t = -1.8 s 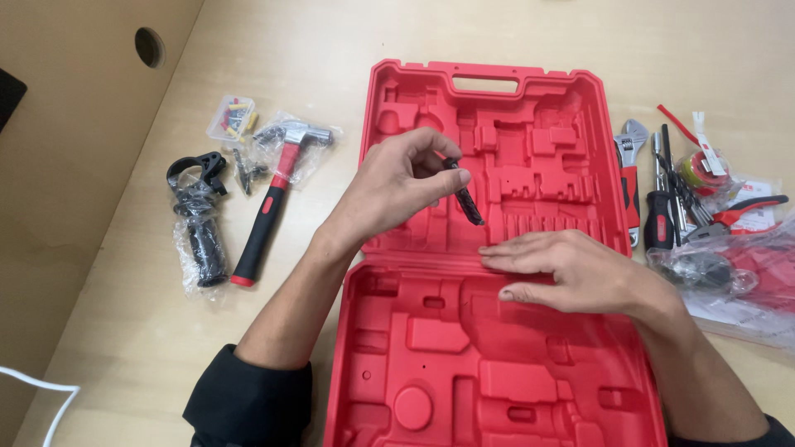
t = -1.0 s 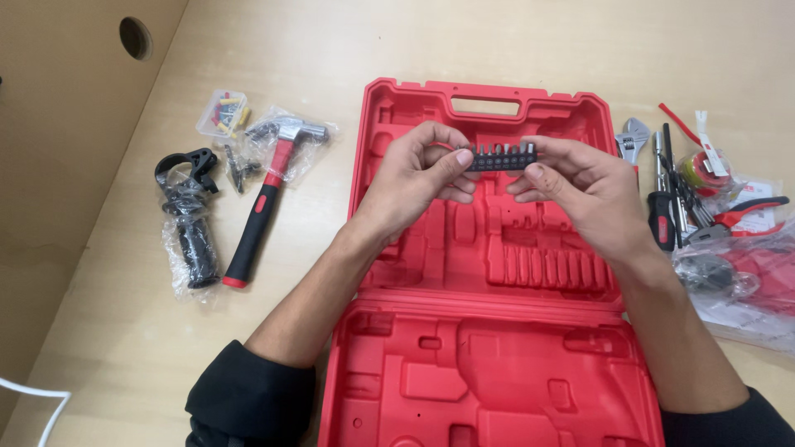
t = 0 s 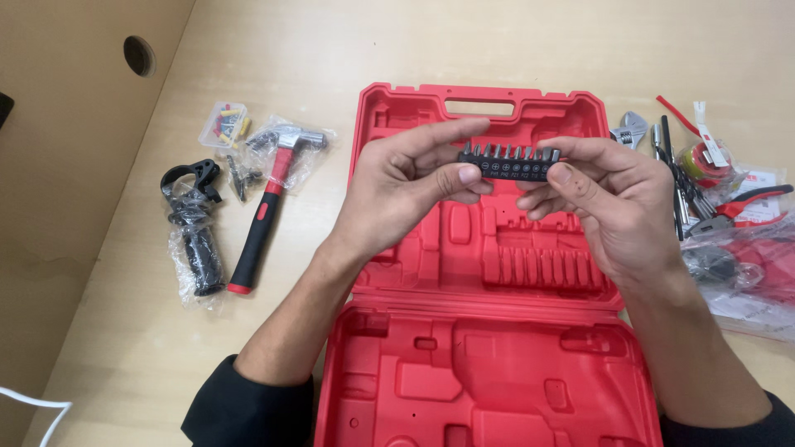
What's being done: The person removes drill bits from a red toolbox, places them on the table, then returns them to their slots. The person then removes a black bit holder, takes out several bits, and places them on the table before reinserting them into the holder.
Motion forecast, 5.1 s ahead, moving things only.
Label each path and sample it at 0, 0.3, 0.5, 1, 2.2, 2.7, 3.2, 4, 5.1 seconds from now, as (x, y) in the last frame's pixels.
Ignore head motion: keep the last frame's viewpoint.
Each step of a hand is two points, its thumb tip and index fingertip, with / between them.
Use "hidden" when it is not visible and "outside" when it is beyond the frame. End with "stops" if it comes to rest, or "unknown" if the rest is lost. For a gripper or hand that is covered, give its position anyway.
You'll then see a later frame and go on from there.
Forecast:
black bit holder: (508, 165) (519, 163) (521, 165) (528, 174) (524, 173) (524, 174) (528, 173) (522, 172) (516, 183)
left hand: (471, 171)/(480, 121) (478, 174)/(490, 132) (482, 175)/(493, 139) (485, 191)/(485, 184) (473, 182)/(479, 176) (474, 186)/(475, 185) (461, 198)/(460, 203) (434, 212)/(432, 210) (476, 193)/(477, 191)
right hand: (565, 170)/(551, 145) (586, 159)/(564, 127) (573, 171)/(561, 137) (558, 172)/(550, 153) (519, 177)/(517, 169) (503, 189)/(509, 178) (515, 181)/(515, 170) (508, 184)/(511, 163) (504, 192)/(501, 179)

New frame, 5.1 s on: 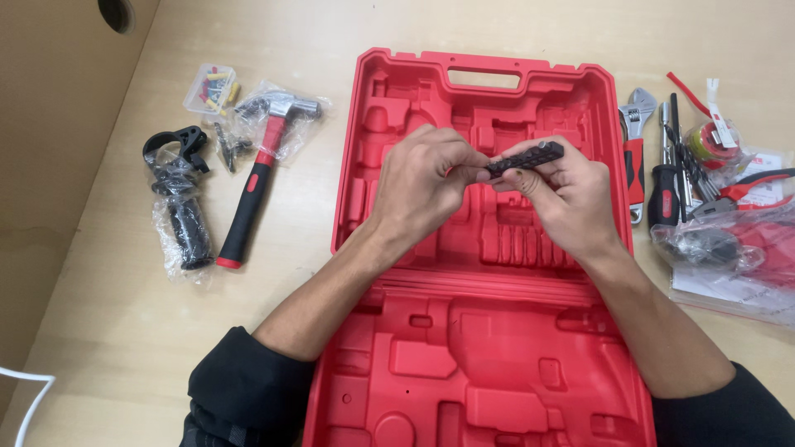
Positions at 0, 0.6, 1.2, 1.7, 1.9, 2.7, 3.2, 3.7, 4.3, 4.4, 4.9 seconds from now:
metal screwdriver bit: hidden (461, 141) hidden hidden hidden (457, 164) (457, 164) (457, 164) hidden hidden hidden
left hand: (483, 169)/(484, 167) (449, 139)/(456, 134) (431, 177)/(443, 174) (471, 156)/(480, 144) (485, 169)/(492, 153) (466, 130)/(463, 123) (451, 174)/(456, 171) (438, 177)/(438, 177) (461, 158)/(462, 154) (474, 152)/(480, 140) (487, 166)/(490, 162)
right hand: (512, 168)/(509, 154) (522, 158)/(522, 146) (510, 166)/(511, 153) (510, 165)/(501, 151) (514, 164)/(507, 150) (523, 157)/(517, 151) (513, 163)/(510, 152) (510, 166)/(506, 154) (512, 167)/(508, 145) (515, 164)/(516, 133) (512, 167)/(517, 152)

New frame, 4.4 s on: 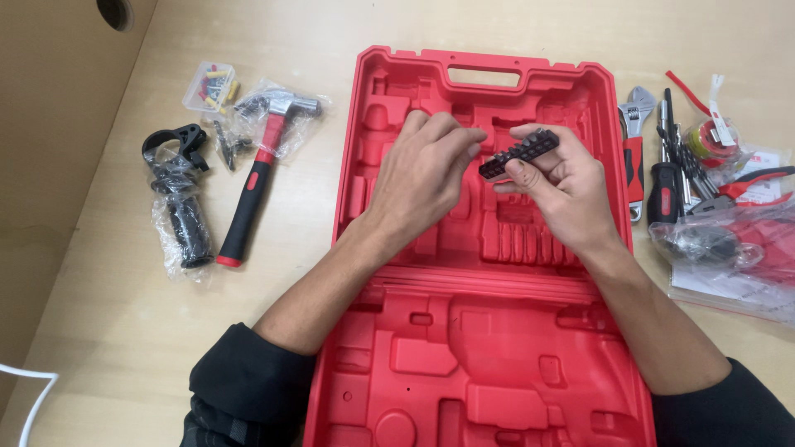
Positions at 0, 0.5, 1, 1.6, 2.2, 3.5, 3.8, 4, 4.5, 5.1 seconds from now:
left hand: (473, 150)/(479, 138) (487, 164)/(489, 160) (490, 159)/(493, 155) (477, 173)/(476, 165) (469, 184)/(472, 182) (479, 163)/(476, 158) (485, 161)/(483, 154) (491, 172)/(489, 161) (460, 141)/(456, 145) (442, 188)/(435, 196)
right hand: (514, 162)/(515, 131) (512, 165)/(516, 150) (513, 160)/(519, 148) (524, 151)/(535, 138) (519, 154)/(528, 144) (510, 167)/(508, 156) (515, 164)/(511, 152) (508, 168)/(504, 155) (527, 152)/(523, 145) (520, 152)/(522, 144)

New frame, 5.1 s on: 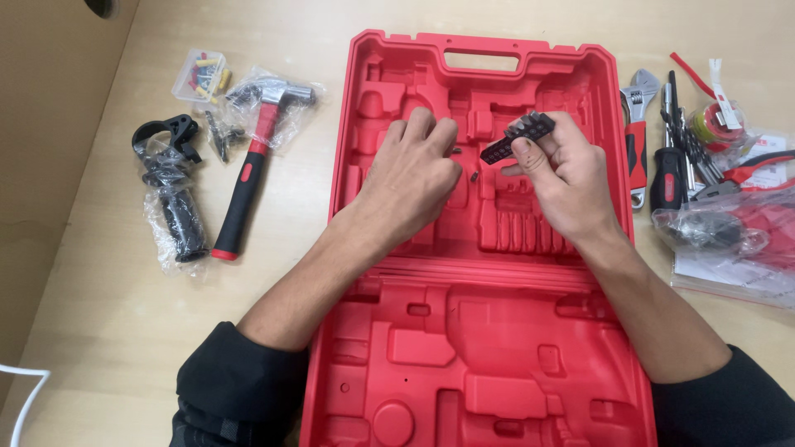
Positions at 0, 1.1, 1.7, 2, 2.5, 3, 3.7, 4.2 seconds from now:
black bit holder: (517, 138) (508, 148) (510, 152) (512, 148) (527, 132) (522, 135) (513, 141) (503, 150)
metal screwdriver bit: hidden hidden hidden hidden (484, 187) (478, 197) (470, 210) (470, 210)
left hand: (438, 179)/(431, 187) (487, 167)/(486, 144) (490, 161)/(493, 146) (490, 158)/(492, 145) (474, 184)/(480, 179) (470, 192)/(469, 189) (469, 168)/(467, 160) (486, 160)/(489, 144)
right hand: (518, 141)/(519, 133) (504, 159)/(500, 137) (506, 159)/(506, 143) (509, 155)/(513, 142) (528, 134)/(533, 121) (522, 137)/(531, 128) (518, 148)/(517, 133) (503, 159)/(501, 126)

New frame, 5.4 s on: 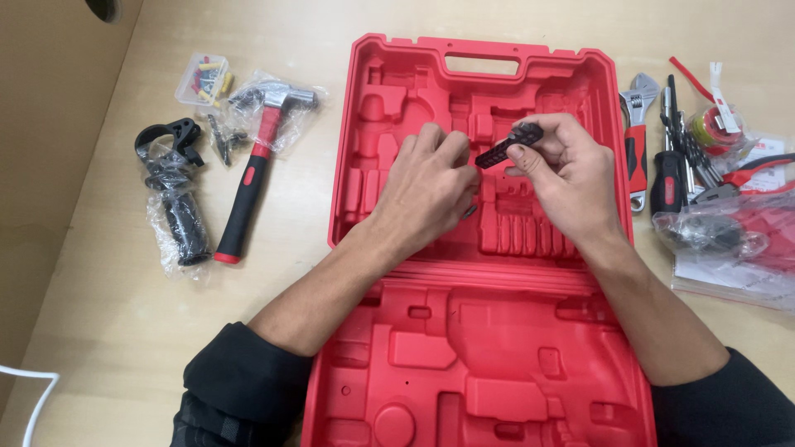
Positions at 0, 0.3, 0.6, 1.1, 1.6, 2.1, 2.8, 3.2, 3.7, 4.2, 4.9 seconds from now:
black bit holder: (509, 145) (507, 146) (506, 145) (502, 149) (500, 157) (497, 157) (496, 164) (499, 162) (489, 172) stops
left hand: (468, 194)/(467, 184) (466, 193)/(462, 193) (465, 191)/(463, 189) (477, 156)/(477, 133) (481, 166)/(481, 156) (488, 166)/(484, 148) (480, 167)/(477, 159) (481, 165)/(480, 157) (482, 164)/(490, 148) (477, 157)/(478, 150) (480, 155)/(483, 149)
right hand: (513, 147)/(522, 128) (510, 150)/(518, 129) (510, 148)/(517, 126) (506, 155)/(506, 120) (499, 165)/(500, 145) (495, 173)/(500, 141) (493, 173)/(503, 159) (494, 171)/(506, 157) (493, 177)/(501, 146) (494, 172)/(502, 153) (496, 173)/(501, 158)

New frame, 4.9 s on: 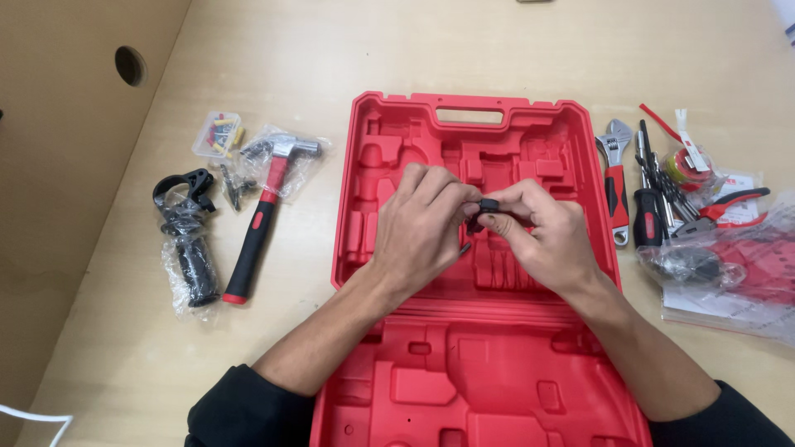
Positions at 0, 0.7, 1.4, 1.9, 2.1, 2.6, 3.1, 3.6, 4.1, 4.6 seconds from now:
black bit holder: (484, 211) (487, 210) (489, 209) (487, 213) (486, 211) (483, 210) (482, 206) (493, 199) stops
metal screwdriver bit: hidden hidden hidden hidden hidden hidden hidden (467, 197) (461, 226) (454, 252)
left hand: (472, 200)/(474, 195) (470, 205)/(478, 199) (471, 214)/(479, 196) (462, 208)/(477, 197) (459, 205)/(476, 199) (475, 215)/(477, 193) (468, 206)/(465, 202) (452, 196)/(447, 193) (429, 241)/(436, 240) (428, 237)/(435, 236)
right hand: (487, 214)/(492, 201) (488, 214)/(497, 205) (487, 212)/(494, 200) (487, 213)/(494, 206) (487, 213)/(494, 205) (493, 207)/(496, 192) (490, 210)/(490, 189) (510, 193)/(512, 180) (509, 189)/(511, 175) (503, 193)/(505, 177)

